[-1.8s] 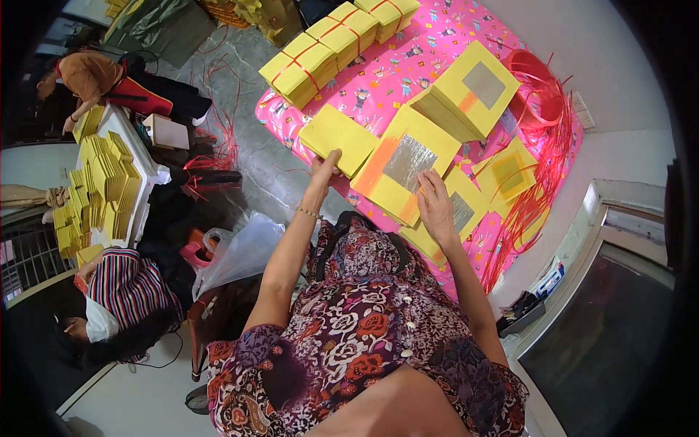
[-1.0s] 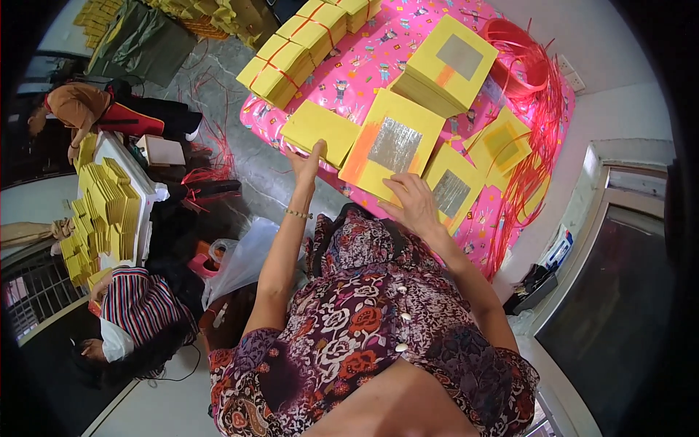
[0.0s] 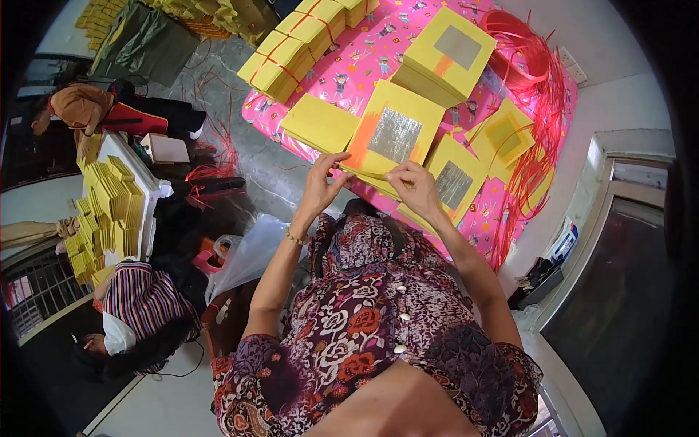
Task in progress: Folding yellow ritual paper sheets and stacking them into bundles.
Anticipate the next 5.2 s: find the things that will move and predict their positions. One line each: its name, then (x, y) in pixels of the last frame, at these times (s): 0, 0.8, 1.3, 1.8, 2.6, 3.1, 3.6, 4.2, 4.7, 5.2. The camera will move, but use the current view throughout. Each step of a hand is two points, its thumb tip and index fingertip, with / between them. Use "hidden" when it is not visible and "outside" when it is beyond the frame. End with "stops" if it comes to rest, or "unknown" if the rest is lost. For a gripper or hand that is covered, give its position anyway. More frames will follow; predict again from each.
yellow ritual paper sheets with silver foil: (393, 133) (393, 134) (394, 131) (399, 122) (396, 119) stops
left hand: (351, 175)/(347, 156) (351, 175)/(347, 156) (355, 165)/(351, 154) (389, 170)/(402, 145) (409, 159)/(419, 126) (410, 161)/(416, 127) (410, 163)/(410, 129) (408, 165)/(406, 132) (405, 170)/(403, 134) (405, 172)/(400, 132)
right hand: (391, 177)/(390, 175) (389, 179)/(388, 177) (393, 177)/(394, 170) (419, 122)/(421, 119) (404, 101)/(406, 92) (404, 101)/(406, 91) (402, 102)/(404, 91) stops

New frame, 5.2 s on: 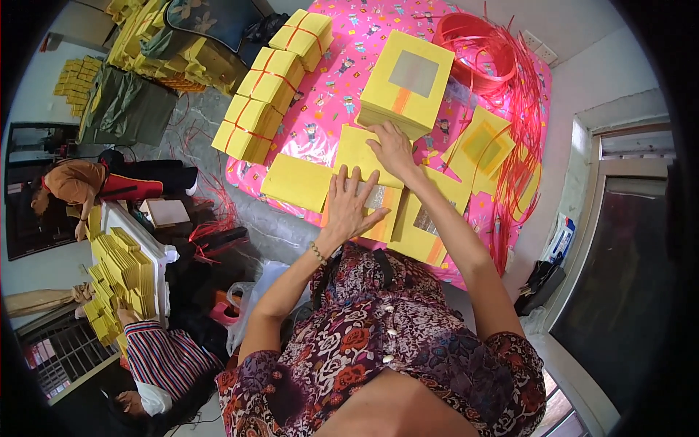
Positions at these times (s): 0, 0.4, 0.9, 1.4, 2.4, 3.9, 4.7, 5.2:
yellow ritual paper sheets with silver foil: (369, 157) (368, 157) (374, 157) (373, 157) (373, 156) (380, 165) (326, 199) (305, 174)
left hand: (387, 210)/(375, 172) (385, 213)/(370, 174) (382, 212)/(370, 175) (368, 213)/(358, 174) (357, 206)/(347, 168) (362, 189)/(356, 179) (303, 195)/(300, 182) (286, 169)/(281, 159)
right hand: (368, 142)/(370, 128) (369, 144)/(371, 125) (383, 208)/(376, 178) (382, 209)/(377, 178) (377, 211)/(368, 182) (406, 176)/(415, 159) (354, 222)/(358, 204) (376, 223)/(376, 213)

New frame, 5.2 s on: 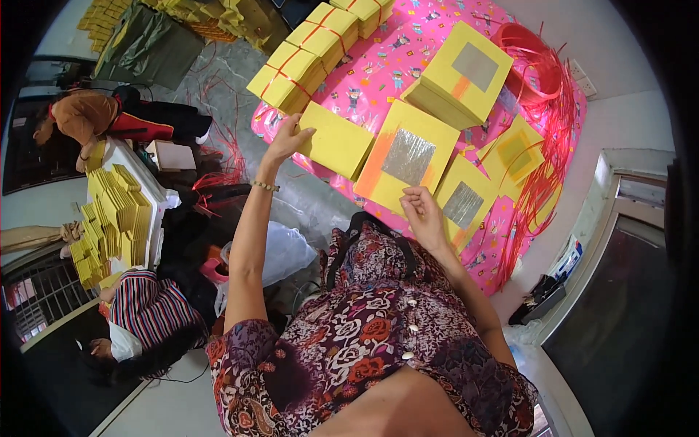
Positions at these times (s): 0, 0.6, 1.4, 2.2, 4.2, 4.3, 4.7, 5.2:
yellow ritual paper sheets with silver foil: (462, 204) (462, 204) (462, 204) (462, 204) (444, 193) stops
left hand: (315, 130)/(311, 119) (316, 133)/(307, 112) (350, 163)/(332, 133) (339, 152)/(332, 127) (413, 230)/(423, 220) stops
right hand: (403, 203)/(404, 194) (413, 203)/(415, 194) (446, 210)/(445, 206) (455, 239)/(458, 232) (440, 240)/(443, 239) (440, 240)/(443, 239) (438, 245)/(447, 232) (429, 250)/(446, 234)

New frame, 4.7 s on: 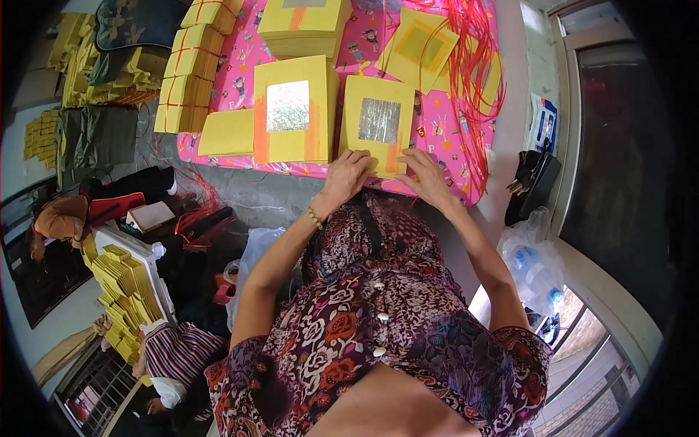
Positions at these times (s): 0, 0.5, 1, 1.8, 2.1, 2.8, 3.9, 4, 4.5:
right hand: (400, 177)/(403, 161) (396, 187)/(408, 163) (409, 178)/(403, 165) (404, 162)/(404, 156) (401, 162)/(397, 157) (406, 165)/(401, 157) (399, 176)/(398, 159) (399, 177)/(397, 161) (405, 166)/(395, 153)

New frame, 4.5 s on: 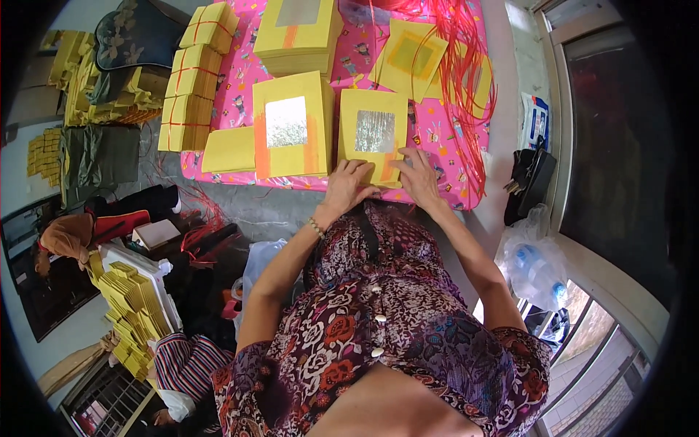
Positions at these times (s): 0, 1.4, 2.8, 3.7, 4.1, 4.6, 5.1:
yellow ritual paper sheets with silver foil: (374, 134) (384, 144) (385, 149) (383, 149) (385, 152) (385, 156) (382, 164)
left hand: (375, 189)/(370, 165) (352, 170)/(346, 160) (373, 149)/(363, 123) (371, 151)/(371, 126) (374, 154)/(367, 131) (370, 157)/(364, 131) (369, 160)/(366, 135)
right hand: (405, 174)/(394, 162) (431, 107)/(408, 109) (395, 143)/(390, 131) (389, 147)/(388, 128) (390, 155)/(392, 131) (407, 141)/(400, 134) (419, 128)/(411, 131)

